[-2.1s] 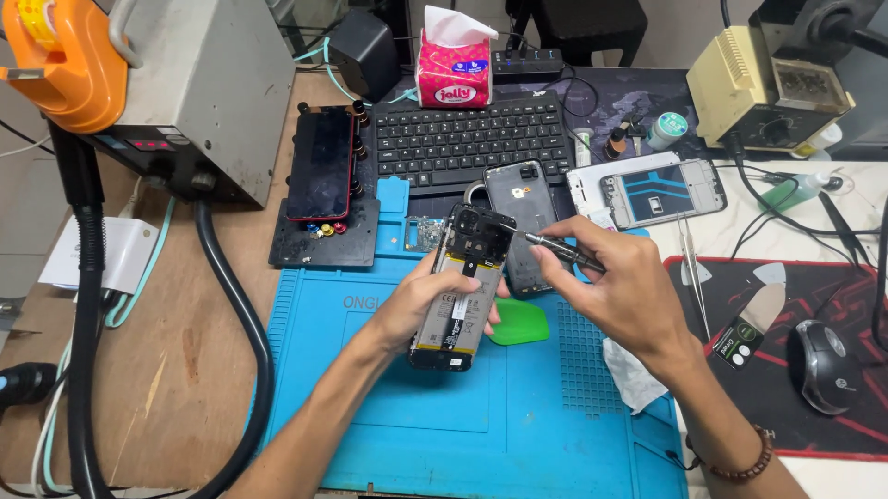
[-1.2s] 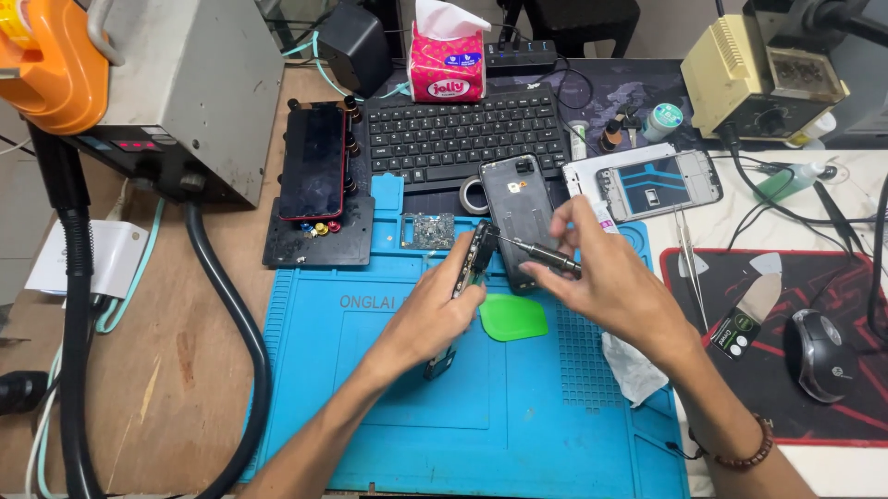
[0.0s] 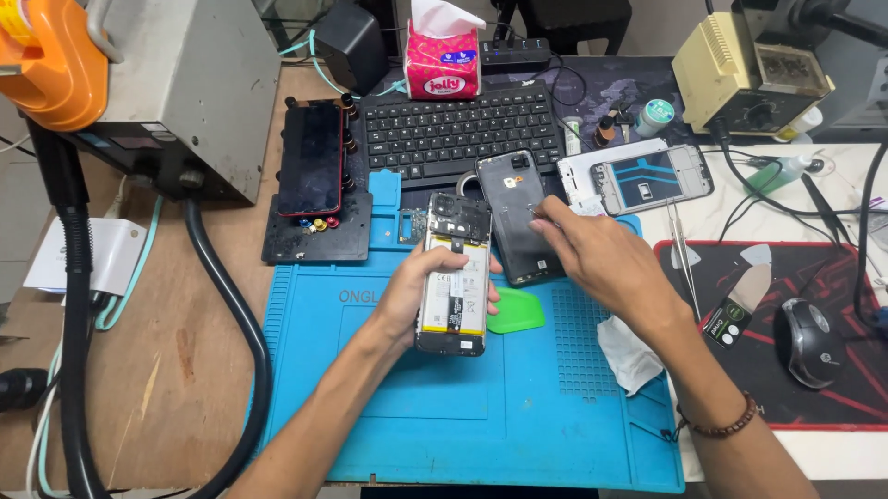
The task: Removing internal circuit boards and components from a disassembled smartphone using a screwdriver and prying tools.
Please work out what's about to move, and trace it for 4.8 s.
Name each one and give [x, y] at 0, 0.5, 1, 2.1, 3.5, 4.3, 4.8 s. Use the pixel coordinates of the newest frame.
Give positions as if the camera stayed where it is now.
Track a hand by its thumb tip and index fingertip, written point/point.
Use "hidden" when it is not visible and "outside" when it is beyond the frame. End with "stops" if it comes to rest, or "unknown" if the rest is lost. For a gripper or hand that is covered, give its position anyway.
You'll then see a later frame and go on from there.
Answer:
precision screwdriver: hidden hidden [565, 218] [554, 250] hidden hidden [540, 240]
black plastic motherboard cover: [459, 218] [464, 221] [468, 222] [482, 237] [458, 215] [469, 225] [472, 237]
left hand: [474, 264]/[482, 253] [474, 268]/[491, 261] [475, 266]/[491, 251] [479, 284]/[491, 238] [465, 267]/[494, 254] [474, 250]/[493, 249] [475, 254]/[469, 228]
right hand: [545, 228]/[541, 227] [547, 222]/[535, 218] [553, 228]/[557, 178] [535, 247]/[550, 228] [541, 231]/[538, 233] [570, 203]/[555, 180] [519, 246]/[512, 225]

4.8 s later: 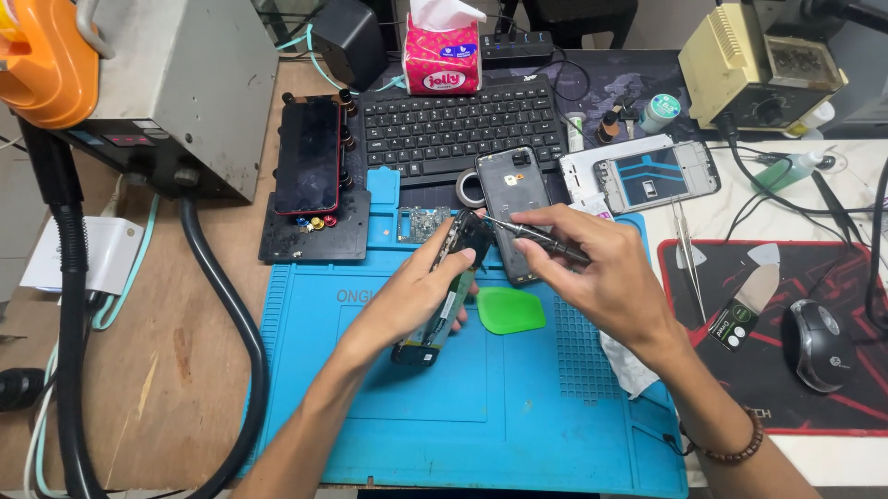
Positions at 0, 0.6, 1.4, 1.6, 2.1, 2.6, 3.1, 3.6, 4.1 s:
opened smartphone with exposed battery: [444, 288] [447, 290] [450, 290] [450, 290] [460, 279] [464, 284] [465, 285] [469, 292] [472, 294]
left hand: [474, 253]/[470, 227] [475, 255]/[471, 227] [476, 258]/[488, 225] [476, 257]/[489, 227] [472, 260]/[498, 199] [476, 273]/[502, 204] [477, 278]/[507, 217] [486, 291]/[499, 227] [487, 295]/[496, 235]
right hand: [520, 246]/[513, 224] [522, 241]/[512, 233] [511, 259]/[543, 235] [513, 249]/[523, 246] [547, 228]/[534, 224] [548, 214]/[530, 206] [521, 255]/[513, 210] [512, 272]/[500, 221] [509, 282]/[498, 228]

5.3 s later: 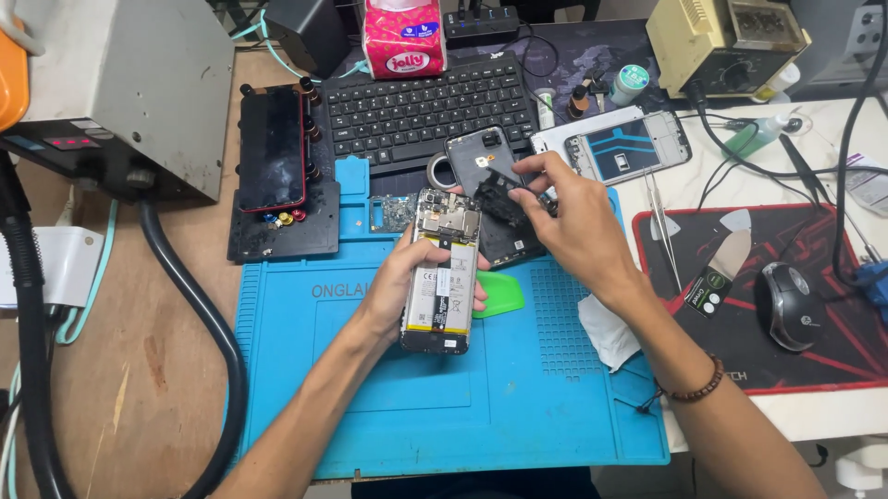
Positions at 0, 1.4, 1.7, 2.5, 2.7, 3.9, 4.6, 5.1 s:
opened smartphone with exposed battery: [441, 272] [871, 415] [874, 415] outside outside outside [631, 256] [497, 258]
precision screwdriver: [547, 202] hidden hidden hidden hidden hidden hidden [566, 223]
black plastic motherboard cover: [501, 201] [517, 211] stops
phone motherboard: [447, 215] outside outside outside outside outside [661, 196] [507, 199]
left hand: [451, 257]/[466, 229] outside outside outside outside outside [654, 244]/[671, 195] [513, 250]/[534, 198]
right hand: [519, 197]/[514, 171] [842, 468]/outside outside outside outside outside [758, 165]/[745, 139] [531, 224]/[519, 212]

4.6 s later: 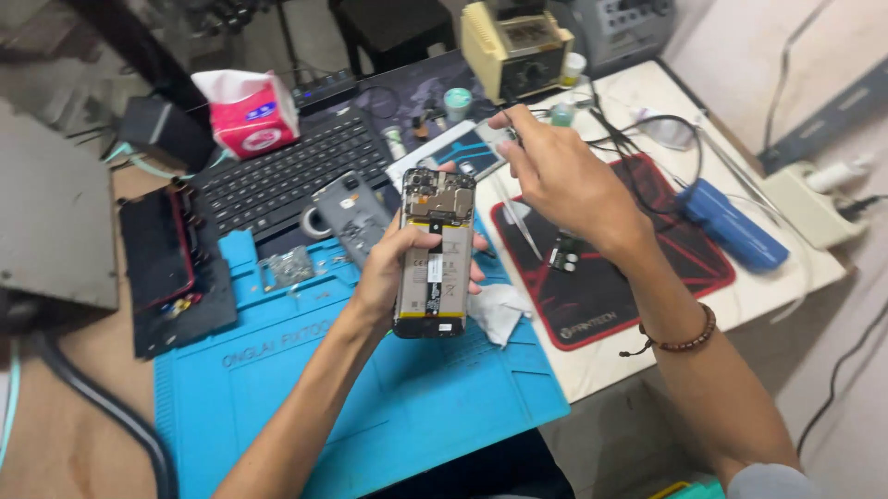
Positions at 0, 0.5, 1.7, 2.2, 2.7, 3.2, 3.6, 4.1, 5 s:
opened smartphone with exposed battery: [434, 252] [329, 291] [304, 324] [313, 327] [327, 333] [312, 324] [264, 312] [184, 325] [255, 332]
precision screwdriver: hidden [383, 241] [379, 259] [377, 265] [380, 261] [382, 261] [401, 232] [391, 241] [396, 240]
phone motherboard: [438, 195] [323, 237] [298, 275] [308, 278] [331, 282] [317, 270] [335, 230] [331, 244] [340, 253]
left hand: [440, 238]/[455, 190] [335, 280]/[352, 227] [308, 313]/[325, 258] [318, 315]/[329, 250] [327, 300]/[353, 259] [308, 289]/[333, 250] [263, 282]/[265, 240] [196, 293]/[158, 268] [271, 299]/[206, 284]
right hand: [506, 147]/[495, 128] [355, 250]/[342, 244] [350, 260]/[338, 255] [349, 266]/[333, 261] [356, 272]/[347, 268] [345, 268]/[336, 253] [360, 228]/[352, 220] [358, 244]/[351, 240] [360, 252]/[357, 251]

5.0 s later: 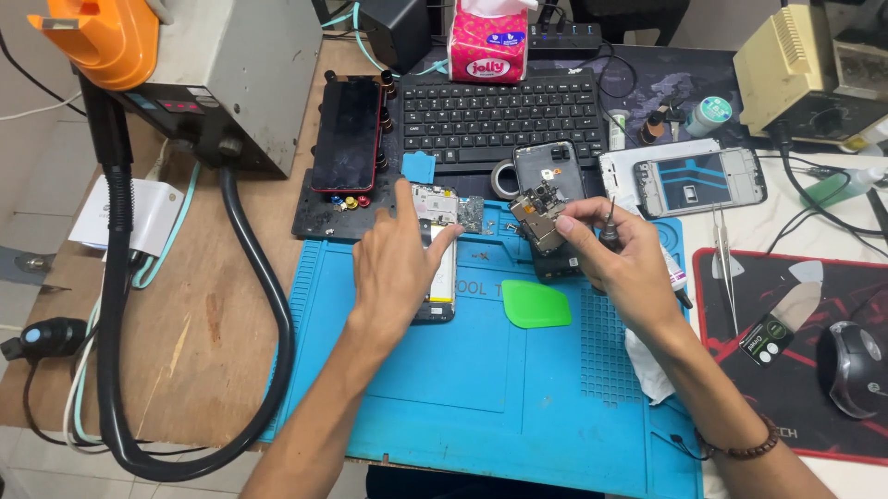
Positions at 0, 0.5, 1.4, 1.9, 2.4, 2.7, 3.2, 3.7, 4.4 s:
precision screwdriver: [609, 233] [670, 205] [618, 234] [618, 232] [604, 221] [619, 201] [617, 221] [594, 232] [594, 232]
phone motherboard: [540, 218] [605, 175] [549, 222] [552, 221] [546, 221] [531, 207] [534, 229] [539, 244] [545, 248]
left hand: [456, 230]/[403, 186] [446, 220]/[397, 184] [552, 229]/[552, 218] [553, 238]/[556, 222] [545, 236]/[550, 218] [528, 214]/[530, 202] [533, 226]/[537, 221] [548, 245]/[557, 238] [541, 252]/[548, 253]
right hand: [564, 226]/[558, 223] [627, 186]/[616, 183] [574, 216]/[572, 207] [563, 223]/[569, 215] [560, 222]/[563, 215] [581, 199]/[586, 196] [571, 205]/[567, 200] [552, 228]/[550, 223] [555, 240]/[560, 228]

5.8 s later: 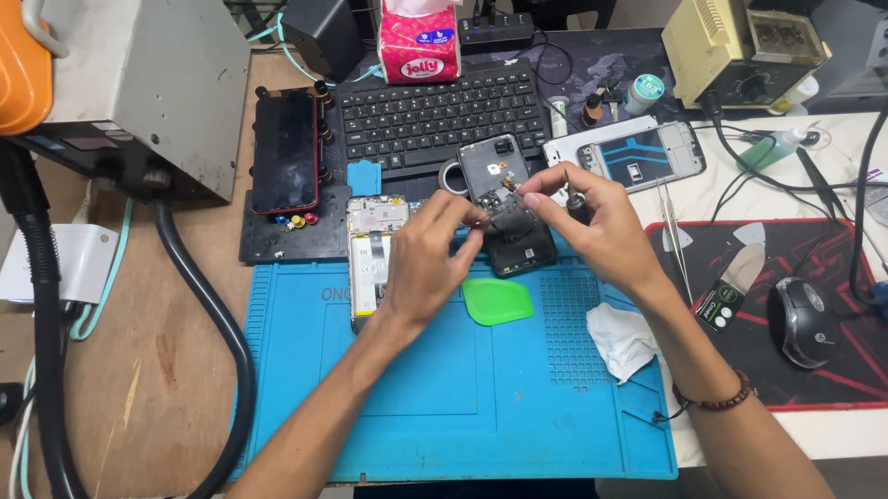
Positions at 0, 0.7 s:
precision screwdriver: [576, 204] [560, 214]
left hand: [477, 226]/[481, 221] [482, 224]/[483, 240]
right hand: [530, 200]/[521, 194] [512, 221]/[507, 210]

